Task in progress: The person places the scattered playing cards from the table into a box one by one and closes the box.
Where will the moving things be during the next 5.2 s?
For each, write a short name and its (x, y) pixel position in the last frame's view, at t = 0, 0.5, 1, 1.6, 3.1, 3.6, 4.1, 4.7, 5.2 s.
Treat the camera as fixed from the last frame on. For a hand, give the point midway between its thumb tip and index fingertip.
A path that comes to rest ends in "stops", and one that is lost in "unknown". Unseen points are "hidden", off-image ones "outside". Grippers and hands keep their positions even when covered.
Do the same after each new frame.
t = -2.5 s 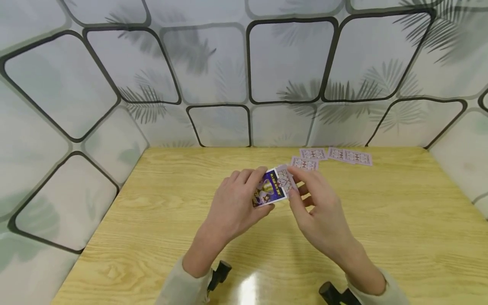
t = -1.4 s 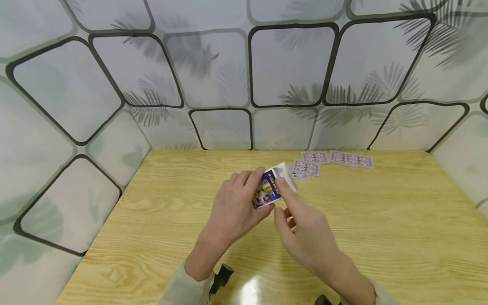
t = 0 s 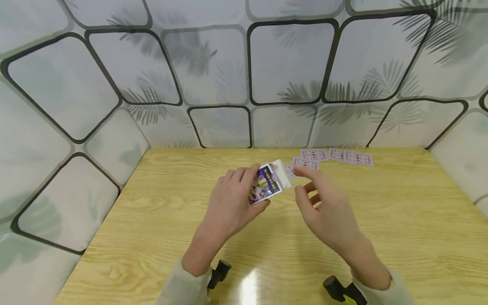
pink-backed playing card: (306, 164) (306, 164) (306, 164) (306, 165) (335, 194) (334, 192) (328, 171) (316, 166) (318, 168)
right hand: (297, 179) (301, 175) (306, 177) (308, 178) (341, 199) (337, 195) (331, 165) (328, 169) (331, 165)

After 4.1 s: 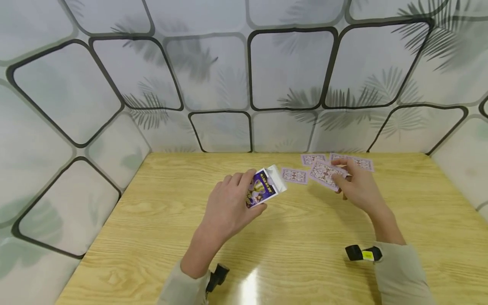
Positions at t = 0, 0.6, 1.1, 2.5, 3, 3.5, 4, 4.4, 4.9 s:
purple playing card box: (260, 188) (263, 190) (266, 191) (273, 198) (271, 198) (268, 195) (270, 194) stops
pink-backed playing card: (328, 176) (314, 169) (314, 171) (306, 188) (300, 191) (297, 187) stops
left hand: (260, 190) (263, 190) (265, 192) (273, 198) stops
right hand: (331, 170) (328, 174) (331, 169) (318, 187) (308, 190) (306, 185) (307, 184) (304, 185) (299, 188)

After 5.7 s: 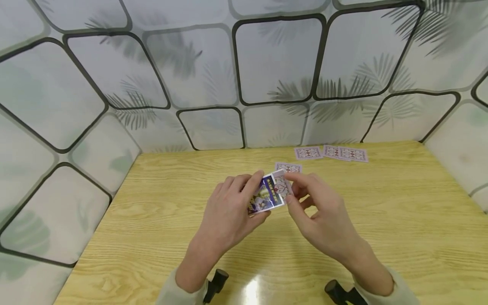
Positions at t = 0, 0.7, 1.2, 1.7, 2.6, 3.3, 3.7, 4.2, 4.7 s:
purple playing card box: (266, 195) (269, 197) (268, 197) (264, 193) (244, 181) (236, 183) (229, 179) stops
left hand: (266, 193) (271, 195) (269, 194) (264, 192) (244, 180) (237, 182) (231, 178) stops
right hand: (286, 188) (282, 188) (281, 190) (274, 200) (293, 177) (289, 172) (296, 176) (297, 179) (301, 179)

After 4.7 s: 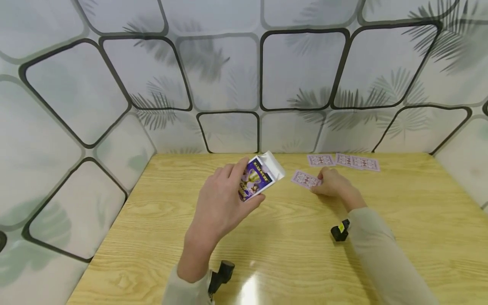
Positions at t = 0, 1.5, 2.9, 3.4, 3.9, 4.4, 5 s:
purple playing card box: (254, 180) (258, 180) (268, 185) (271, 187) (273, 190) stops
pink-backed playing card: (307, 180) (306, 181) (328, 170) (332, 159) (321, 164) (309, 174) (309, 175)
left hand: (256, 178) (259, 179) (268, 186) (271, 188) (273, 189) (276, 193) (277, 193)
right hand: (315, 184) (313, 182) (341, 160) (345, 154) (337, 158) (324, 166) (323, 166)

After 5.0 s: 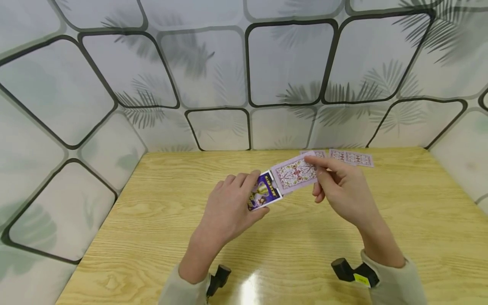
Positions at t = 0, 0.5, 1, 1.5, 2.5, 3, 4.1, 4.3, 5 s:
pink-backed playing card: (295, 174) (292, 176) (291, 177) (289, 177) (286, 180) (287, 181) (284, 183) (285, 182) hidden
right hand: (310, 165) (307, 168) (306, 168) (302, 171) (296, 175) (297, 175) (289, 181) (287, 183) (284, 186)

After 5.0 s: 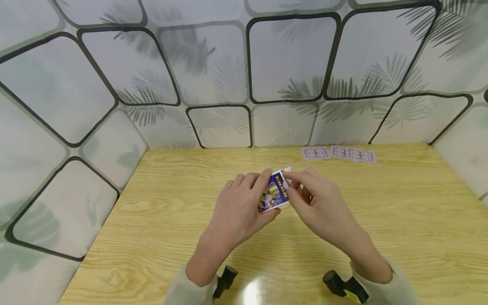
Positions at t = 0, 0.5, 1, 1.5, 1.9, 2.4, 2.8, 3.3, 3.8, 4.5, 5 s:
pink-backed playing card: (316, 153) (316, 153) (316, 153) (316, 153) (318, 154) (318, 160) (325, 174) (331, 177) (335, 179) (337, 181) (339, 183)
right hand: (286, 184) (291, 179) (297, 173) (314, 164) (312, 163) (317, 175) (326, 180) (337, 183) (338, 184) (340, 185) (340, 189)

